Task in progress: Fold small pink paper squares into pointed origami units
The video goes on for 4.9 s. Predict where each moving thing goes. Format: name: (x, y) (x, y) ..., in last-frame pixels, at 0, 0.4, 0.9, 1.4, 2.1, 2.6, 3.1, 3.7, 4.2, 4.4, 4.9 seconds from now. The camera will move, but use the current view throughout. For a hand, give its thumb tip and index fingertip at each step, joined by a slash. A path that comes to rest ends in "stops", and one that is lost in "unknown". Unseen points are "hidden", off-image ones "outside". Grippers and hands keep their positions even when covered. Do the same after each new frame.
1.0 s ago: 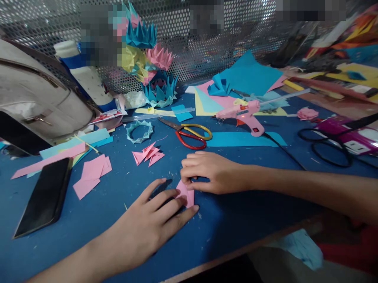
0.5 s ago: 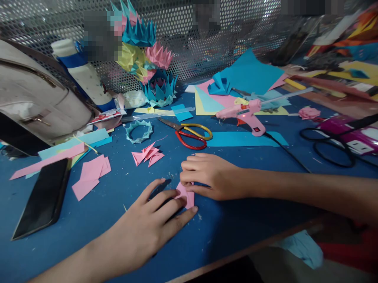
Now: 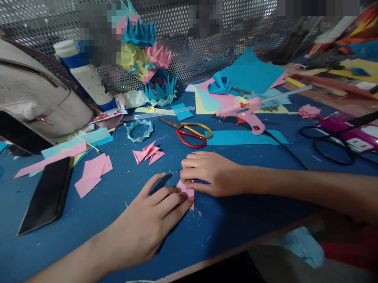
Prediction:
left hand: (173, 218)/(195, 200) (172, 223)/(197, 207) (167, 224)/(196, 205) (177, 226)/(196, 204) (180, 212)/(192, 201) (178, 217)/(183, 208) (164, 231)/(186, 216) (175, 229)/(190, 210) (176, 258)/(193, 211) stops
right hand: (184, 185)/(189, 184) (184, 186)/(187, 185) (185, 187)/(188, 184) (196, 192)/(190, 190) (199, 202)/(202, 190) (203, 212)/(202, 199) (203, 208)/(199, 199) (204, 207)/(200, 199) (204, 206)/(201, 197) (204, 204)/(200, 196) (204, 202)/(201, 196)

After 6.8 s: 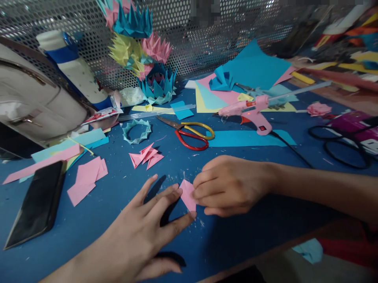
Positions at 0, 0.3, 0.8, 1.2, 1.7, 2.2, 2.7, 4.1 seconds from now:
left hand: (186, 276)/(196, 213) (184, 272)/(195, 212) (189, 260)/(186, 195) outside/(198, 219) (193, 282)/(197, 221) (186, 247)/(192, 208) (184, 235)/(190, 208) (179, 228)/(188, 199)
right hand: (205, 212)/(206, 205) (204, 213)/(203, 207) (198, 201)/(197, 198) (199, 201)/(198, 199) (190, 193)/(190, 189) (191, 195)/(189, 188) (189, 191)/(184, 183) (188, 191)/(183, 179)

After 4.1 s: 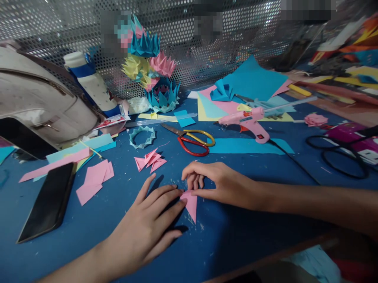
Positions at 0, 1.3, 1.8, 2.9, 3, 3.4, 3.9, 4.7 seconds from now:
small folded pink paper: (190, 203) (190, 202) (191, 202) (191, 198) stops
left hand: (180, 230)/(189, 202) (174, 232)/(185, 205) (177, 233)/(184, 205) (187, 245)/(194, 213) (190, 251)/(195, 214) (202, 270)/(204, 209) (200, 261)/(202, 208) (200, 259)/(201, 209)
right hand: (189, 194)/(184, 183) (196, 196)/(188, 194) (204, 197)/(209, 195) (197, 200)/(196, 194) (197, 200)/(197, 196) (196, 195)/(196, 195) (191, 194)/(196, 192) (190, 194)/(194, 190)

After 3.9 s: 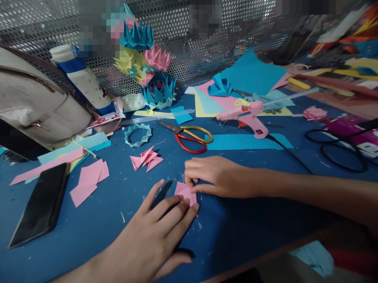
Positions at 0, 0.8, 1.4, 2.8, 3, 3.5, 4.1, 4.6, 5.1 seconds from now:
left hand: (198, 260)/(200, 206) (197, 259)/(198, 207) (196, 255)/(199, 209) outside/(203, 220) (198, 280)/(200, 211) (199, 277)/(199, 209) (199, 275)/(198, 210) (196, 267)/(199, 210) (196, 266)/(198, 208)
right hand: (188, 192)/(194, 190) (187, 192)/(192, 188) (187, 192)/(192, 187) (188, 191)/(192, 188) (188, 191)/(192, 188) (204, 203)/(198, 201) (204, 196)/(199, 198) (199, 195)/(200, 194) (188, 195)/(188, 190)

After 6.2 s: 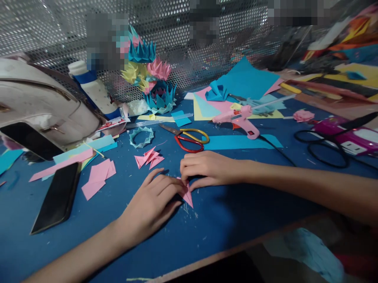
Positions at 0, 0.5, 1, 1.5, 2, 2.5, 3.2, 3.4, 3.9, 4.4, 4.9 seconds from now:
left hand: (180, 197)/(188, 193) (181, 190)/(181, 193) (189, 221)/(192, 205) (195, 232)/(187, 201) (193, 232)/(186, 199) (193, 232)/(186, 201) (192, 230)/(186, 203) (191, 229)/(185, 202) stops
right hand: (188, 191)/(187, 186) (191, 196)/(195, 196) (189, 190)/(192, 189) (186, 182)/(185, 183) (189, 178)/(188, 185) (193, 181)/(192, 185) (184, 184)/(186, 186) (186, 185)/(187, 188) (189, 185)/(187, 187) (191, 184)/(190, 188) (192, 189)/(198, 189)

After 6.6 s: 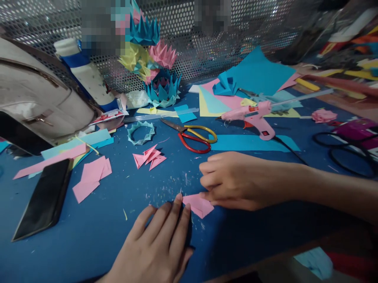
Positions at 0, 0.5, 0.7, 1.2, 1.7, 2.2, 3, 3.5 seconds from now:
small folded pink paper: (198, 204) (202, 206) (202, 208) (200, 214) (195, 211) (194, 208) stops
left hand: (196, 242)/(191, 209) (196, 226)/(205, 211) (198, 216)/(204, 212) (193, 228)/(197, 221) (193, 227)/(197, 221) (198, 233)/(201, 223) (198, 246)/(195, 215) (197, 246)/(194, 213)
right hand: (207, 200)/(221, 198) (198, 198)/(201, 196) (198, 194)/(203, 195) (210, 216)/(203, 208) (198, 207)/(199, 207) (201, 206)/(199, 211) (196, 201)/(206, 202) (210, 212)/(221, 205)

